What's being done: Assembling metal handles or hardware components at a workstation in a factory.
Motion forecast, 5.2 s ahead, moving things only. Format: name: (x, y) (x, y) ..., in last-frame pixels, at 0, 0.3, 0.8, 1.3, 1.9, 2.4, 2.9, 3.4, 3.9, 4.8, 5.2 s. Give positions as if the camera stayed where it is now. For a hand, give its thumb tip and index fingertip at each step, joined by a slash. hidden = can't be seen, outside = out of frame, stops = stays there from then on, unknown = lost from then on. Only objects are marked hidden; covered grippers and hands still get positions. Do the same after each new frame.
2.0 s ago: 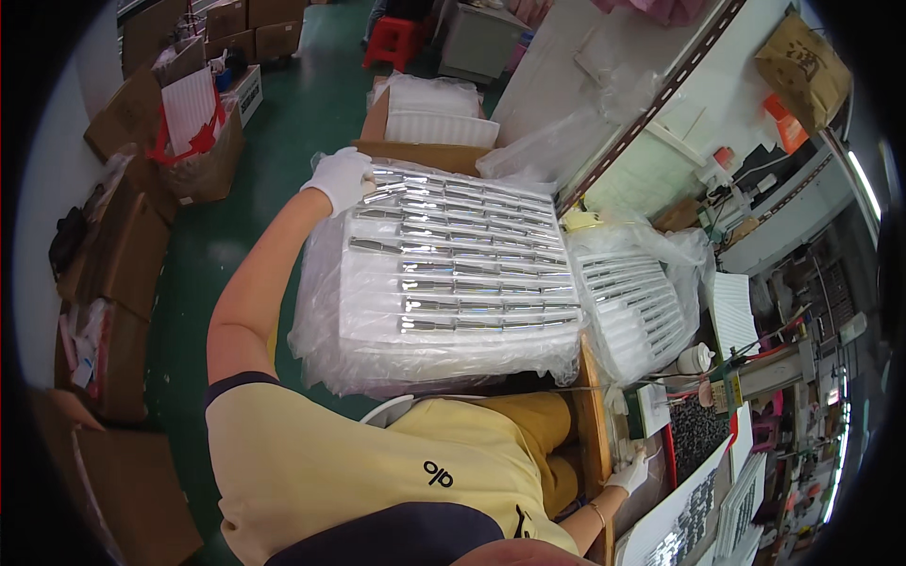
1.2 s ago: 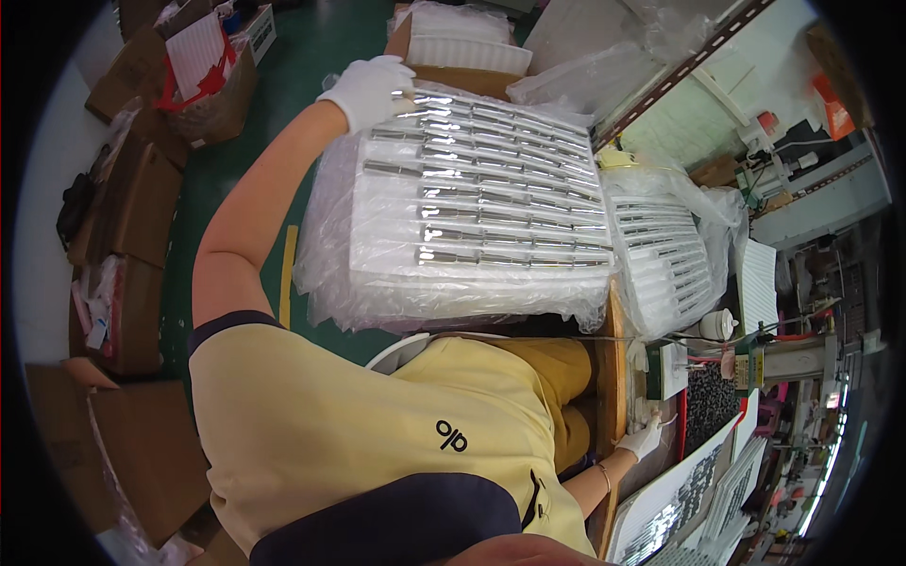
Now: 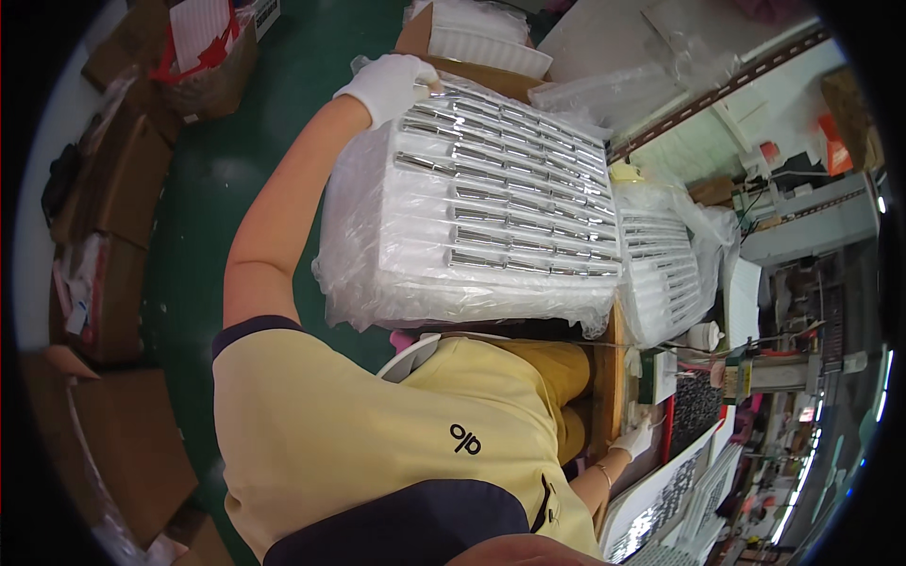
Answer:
chrome tube: (423, 164) (423, 164) (423, 164) (423, 164) (423, 164) (423, 164) (423, 164) (423, 164) (429, 163) (423, 141) (423, 141)
chrome tube: (429, 129) (429, 129) (429, 129) (429, 129) (434, 129) (418, 125) (418, 125) (445, 131) (500, 137) stops
chrome tube: (435, 112) (435, 112) (435, 112) (435, 112) hidden hidden (476, 126) (508, 128) stops
chrome tube: (444, 91) (448, 90) (453, 91) (449, 90) (471, 93) stops
left hand: (428, 90)/(432, 85) (430, 95)/(431, 87) (426, 91)/(424, 89) (421, 86)/(418, 83) (440, 123)/(439, 109) (426, 96)/(422, 95) (432, 111)/(429, 104) (418, 120)/(414, 112) (405, 159)/(404, 148) (419, 63)/(414, 53) (429, 89)/(413, 69)

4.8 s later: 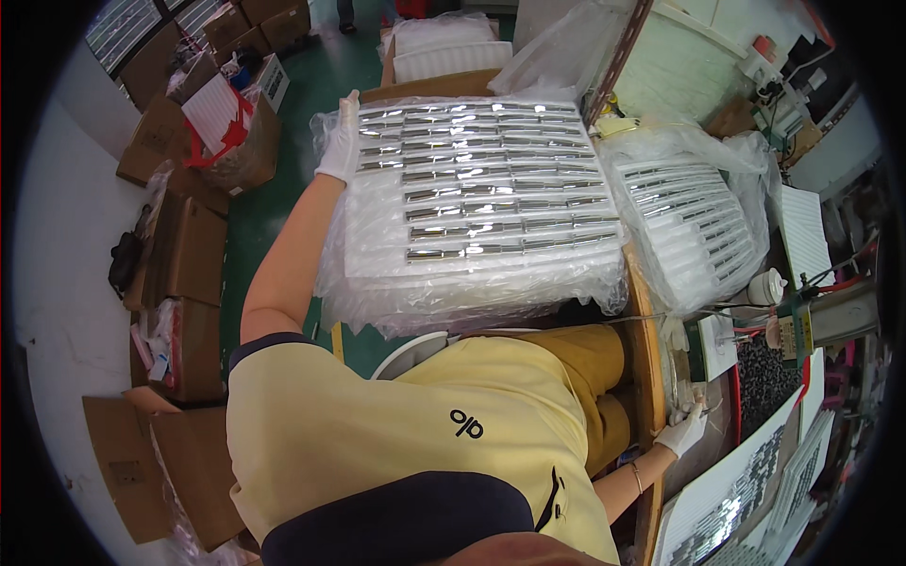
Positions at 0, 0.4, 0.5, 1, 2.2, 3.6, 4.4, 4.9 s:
metal tweezers: (712, 406) (713, 406) (710, 403) (692, 391) (735, 375) (685, 538) (704, 398) (722, 348)
chrome tube: hidden hidden hidden (719, 333) (719, 333) (719, 333) (719, 333) (720, 285)
chrome tube: hidden hidden hidden hidden (710, 267) (688, 416) (707, 371) (727, 345)
chrome sleeve: hidden hidden hidden hidden hidden (686, 538) (715, 388) hidden
left hand: (354, 102)/(358, 93) (378, 118)/(368, 106) (388, 124)/(369, 104) (416, 131)/(402, 104) (702, 274)/(708, 262) (676, 420)/(687, 413) (696, 392)/(708, 369) (727, 306)/(723, 299)
right hand: (703, 402)/(700, 394) (704, 400)/(699, 394) (702, 400)/(697, 394) (692, 398)/(689, 392) (727, 391)/(730, 386) (683, 537)/(679, 547) (699, 386)/(709, 390) (717, 340)/(726, 342)

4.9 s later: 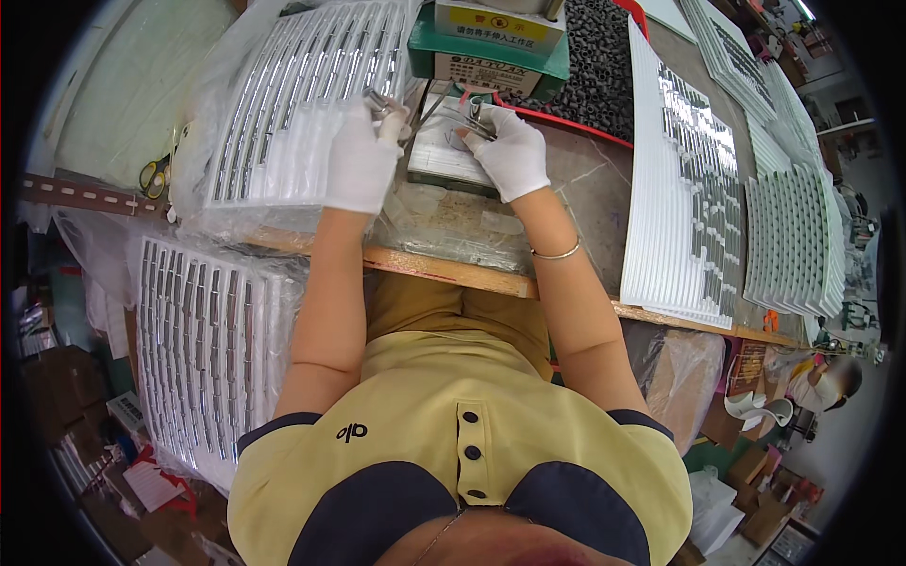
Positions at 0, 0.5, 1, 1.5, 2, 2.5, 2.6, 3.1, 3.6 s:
metal tweezers: (478, 127) (509, 182) (532, 159) (558, 114) (551, 106) (536, 158) (531, 173) (571, 230) (686, 237)
chrome tube: (385, 103) (467, 200) hidden hidden hidden (447, 158) (461, 162) (515, 202) (496, 198)
chrome tube: hidden hidden hidden (251, 145) (354, 123) (476, 168) (490, 173) (552, 224) (537, 214)
small black plastic insert: hidden hidden hidden hidden (543, 102) (522, 151) (515, 167) (562, 226) hidden
left hand: (409, 115)/(402, 111) (459, 219)/(462, 213) (310, 156)/(306, 147) (271, 145)/(252, 152) (366, 131)/(358, 128) (473, 184)/(466, 171) (488, 188)/(482, 172) (535, 235)/(534, 213) (528, 220)/(521, 207)
right hand: (460, 134)/(476, 115) (480, 199)/(483, 163) (529, 179)/(536, 165) (561, 117)/(564, 119) (568, 116)/(563, 117) (563, 151)/(559, 143) (556, 183)/(552, 176) (589, 242)/(588, 240) (689, 239)/(700, 240)

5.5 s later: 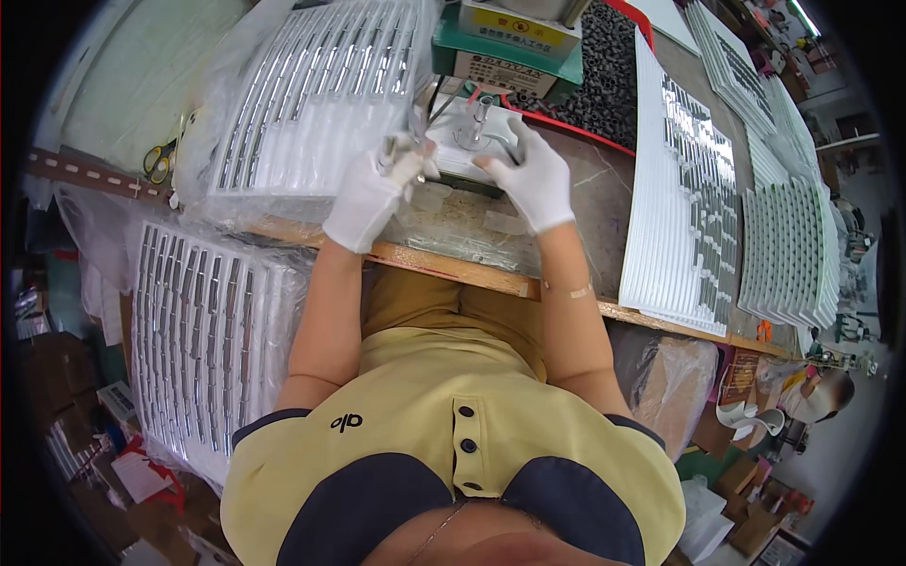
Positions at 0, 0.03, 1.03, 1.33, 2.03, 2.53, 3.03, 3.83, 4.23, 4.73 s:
metal tweezers: (507, 151) (515, 154) (561, 112) (547, 107) (544, 194) (561, 197) (579, 200) (483, 119) (536, 170) (527, 183)
chrome tube: (388, 151) (390, 152) hidden hidden (495, 167) (488, 180) (500, 186) (383, 107) hidden hidden
chrome tube: (420, 150) (428, 140) hidden hidden hidden (473, 192) (485, 195) hidden hidden hidden
chrome tube: (478, 120) (478, 120) (478, 120) (478, 120) (478, 120) (478, 120) (478, 120) (407, 95) (447, 180) hidden
chrome tube: hidden hidden (235, 165) (245, 149) (516, 189) (517, 197) (536, 200) (483, 110) (476, 120) (476, 120)
chrome sleeve: hidden hidden hidden hidden hidden (702, 282) (575, 190) hidden hidden hidden
left hand: (426, 151)/(426, 152) (432, 158)/(432, 160) (256, 171)/(235, 168) (265, 151)/(252, 153) (513, 202)/(506, 184) (511, 202)/(505, 193) (521, 218)/(519, 198) (417, 106)/(419, 108) (466, 200)/(459, 197) (411, 157)/(389, 137)
right hand: (479, 152)/(499, 125) (486, 157)/(504, 130) (574, 123)/(574, 123) (571, 123)/(567, 119) (557, 204)/(557, 198) (694, 283)/(705, 293) (568, 207)/(576, 193) (466, 126)/(490, 121) (500, 178)/(513, 151) (517, 185)/(520, 172)

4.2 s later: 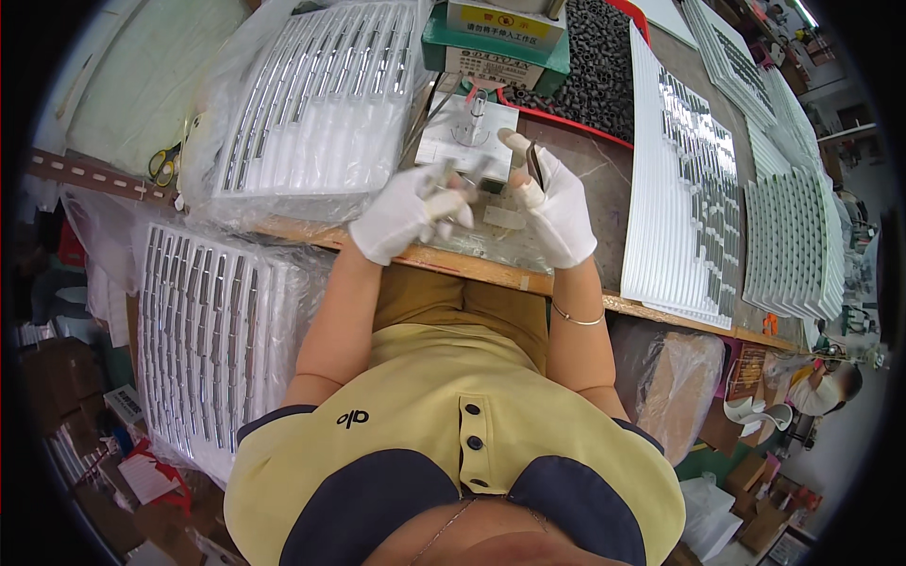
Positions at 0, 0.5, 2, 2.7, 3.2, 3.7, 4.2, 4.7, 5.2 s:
metal tweezers: (535, 166) (526, 178) (597, 121) (567, 212) (558, 203) (548, 194) (537, 184) (514, 127) (508, 143)
chrome tube: hidden hidden (470, 174) (507, 192) (485, 176) (483, 172) (469, 174) (459, 103) (412, 145)
chrome tube: hidden hidden (488, 178) (502, 181) (512, 183) (506, 174) (485, 172) (457, 158) (426, 144)
chrome tube: (473, 116) (473, 116) (473, 116) (473, 116) (473, 116) (473, 116) (473, 116) (476, 104) (454, 143)
chrome tube: hidden hidden (500, 190) (535, 204) (529, 194) (521, 188) (512, 177) (506, 122) (475, 119)
chrome sleeve: hidden hidden hidden hidden (699, 234) (701, 205) (526, 142) hidden hidden
left hand: (467, 196)/(460, 194) (413, 156)/(391, 137) (496, 209)/(490, 185) (531, 217)/(525, 200) (525, 211)/(517, 190) (519, 207)/(515, 181) (519, 200)/(503, 179) (472, 130)/(454, 103) (454, 165)/(456, 166)
right hand: (499, 174)/(512, 149) (516, 180)/(519, 168) (611, 135)/(605, 130) (598, 223)/(592, 217) (694, 243)/(707, 245) (672, 225)/(666, 213) (510, 192)/(517, 160) (497, 131)/(508, 124) (487, 145)/(507, 121)

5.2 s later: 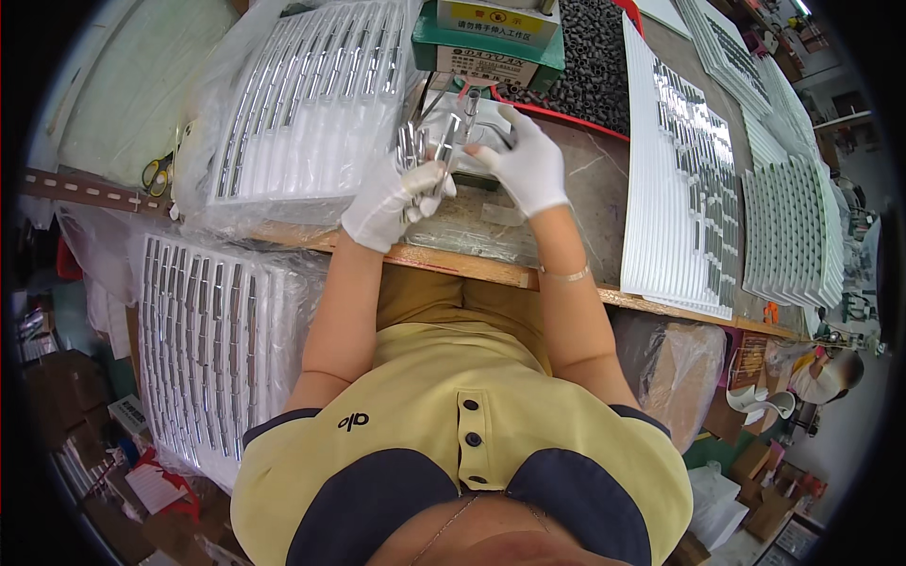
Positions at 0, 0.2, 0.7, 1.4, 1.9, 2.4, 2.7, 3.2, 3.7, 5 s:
metal tweezers: (503, 139) (522, 165) (546, 181) (550, 136) (535, 141) (542, 140) (540, 144) (548, 139) (546, 140) (526, 164)
chrome tube: (405, 144) (439, 174) (479, 191) (313, 390) (257, 468) (263, 468) (263, 468) (263, 468) (263, 468) hidden
chrome tube: (419, 144) (453, 178) hidden hidden (249, 481) (245, 477) (243, 475) (240, 471) (240, 471) hidden
chrome tube: hidden hidden hidden hidden (244, 474) (230, 462) (227, 460) (229, 463) (229, 463) hidden
chrome tube: (447, 141) (482, 181) (497, 188) hidden hidden (223, 456) (216, 453) (216, 455) (216, 455) hidden
left hand: (449, 164)/(450, 165) (479, 213)/(473, 200) (504, 216)/(488, 194) (252, 430)/(238, 422) (271, 491)/(247, 474) (257, 466)/(225, 456) (237, 454)/(211, 450) (201, 467)/(190, 459) (219, 449)/(194, 441) (421, 204)/(405, 158)
right hand: (482, 141)/(501, 116) (501, 173)/(483, 161) (511, 180)/(506, 172) (549, 160)/(539, 143) (536, 151)/(528, 143) (543, 147)/(535, 140) (540, 150)/(533, 141) (544, 153)/(536, 142) (544, 153)/(534, 144) (543, 169)/(543, 163)

